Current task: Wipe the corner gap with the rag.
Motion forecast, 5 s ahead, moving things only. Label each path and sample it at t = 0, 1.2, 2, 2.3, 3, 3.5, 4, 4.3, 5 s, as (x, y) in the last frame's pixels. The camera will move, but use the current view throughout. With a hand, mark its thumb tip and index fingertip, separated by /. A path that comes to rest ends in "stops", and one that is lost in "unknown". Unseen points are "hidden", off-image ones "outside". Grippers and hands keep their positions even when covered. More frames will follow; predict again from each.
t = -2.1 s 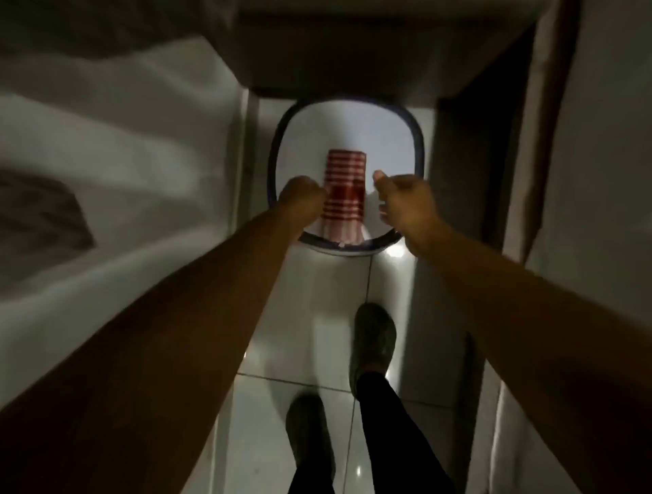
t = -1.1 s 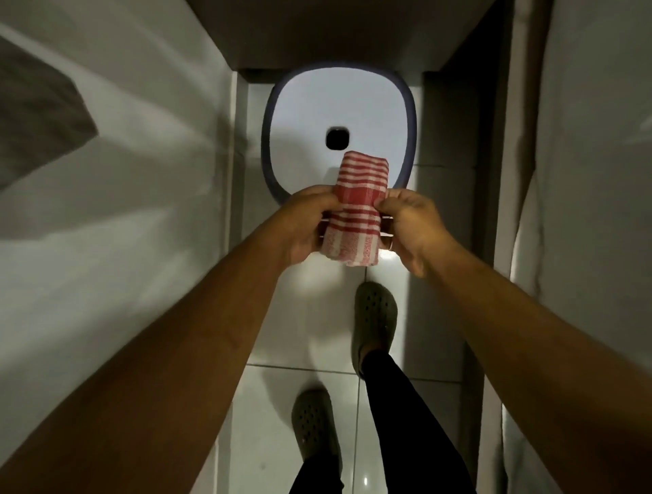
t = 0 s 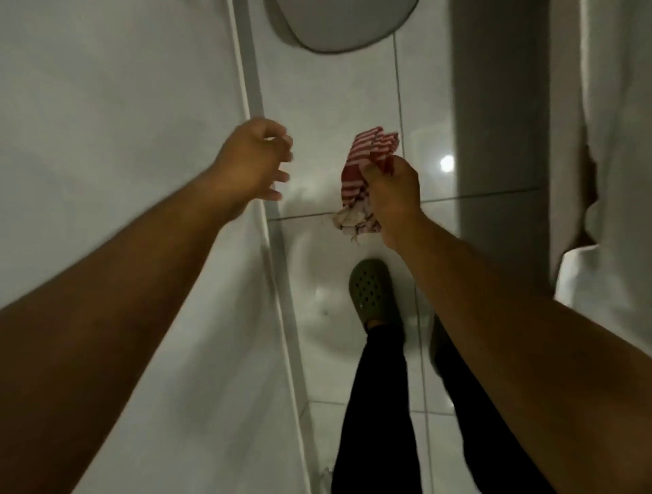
red and white striped rag: (361, 181) (291, 286) (281, 235) (287, 266) (276, 213) (275, 181) (272, 168) stops
left hand: (288, 137)/(289, 133) (254, 226)/(252, 199) (251, 233)/(247, 199) (247, 232)/(244, 200) (244, 197)/(233, 155) (246, 183)/(235, 141) (250, 173)/(238, 135) (246, 177)/(237, 137) (236, 177)/(235, 131)
right hand: (366, 160)/(365, 159) (269, 293)/(284, 293) (263, 244)/(278, 240) (266, 276)/(276, 276) (257, 227)/(270, 216) (254, 190)/(262, 187) (243, 164)/(261, 152) (253, 178)/(265, 167) (258, 164)/(259, 158)

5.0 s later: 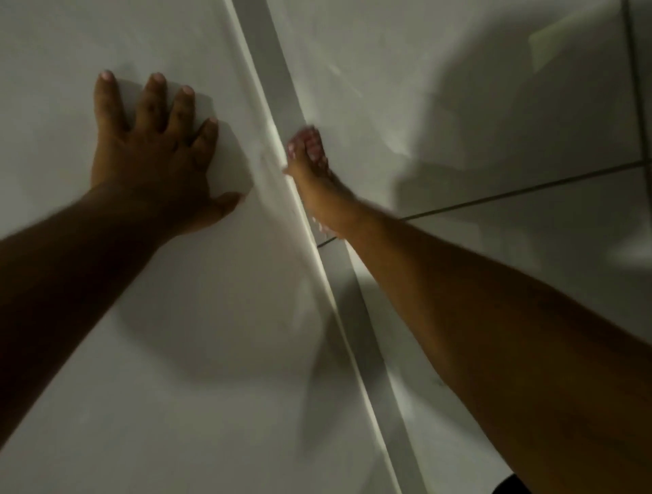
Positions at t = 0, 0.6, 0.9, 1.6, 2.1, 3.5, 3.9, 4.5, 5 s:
red and white striped rag: (312, 155) (291, 116) (304, 195) (294, 129) (292, 115) hidden hidden (334, 263) (357, 283)
left hand: (235, 193)/(213, 102) (261, 166)/(231, 91) (256, 162)/(226, 87) (261, 154)/(228, 82) (265, 155)/(233, 86) (297, 259)/(275, 199) (275, 285)/(260, 219) (285, 284)/(259, 221) (290, 277)/(275, 217)
right hand: (277, 156)/(287, 143) (256, 120)/(268, 107) (303, 209)/(295, 190) (274, 142)/(286, 111) (259, 138)/(281, 94) unknown

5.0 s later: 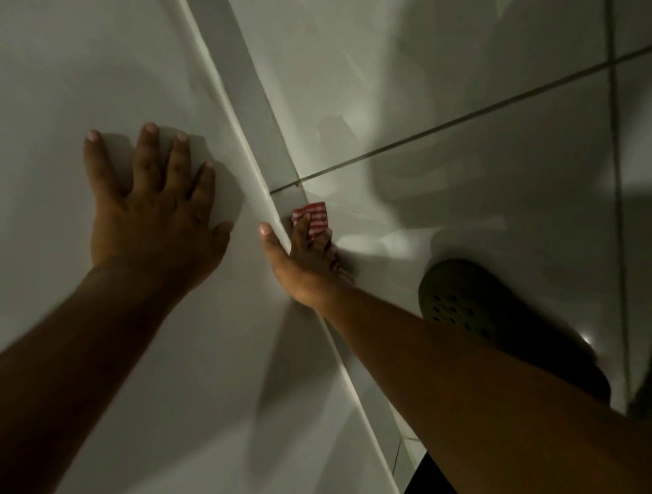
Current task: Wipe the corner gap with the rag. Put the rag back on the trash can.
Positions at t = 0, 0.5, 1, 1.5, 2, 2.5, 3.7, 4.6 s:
red and white striped rag: (317, 230) (303, 201) (275, 143) (245, 77) (243, 72) (252, 126) hidden hidden
left hand: (233, 219)/(210, 152) (238, 205)/(210, 132) (196, 174)/(160, 88) (173, 121)/(108, 21) (141, 90)/(98, 21) (203, 62)/(267, 82) unknown
right hand: (263, 228)/(303, 216) (246, 195)/(282, 186) (238, 147)/(265, 132) (206, 77)/(219, 59) (218, 98)/(233, 51) (236, 36)/(199, 110) unknown

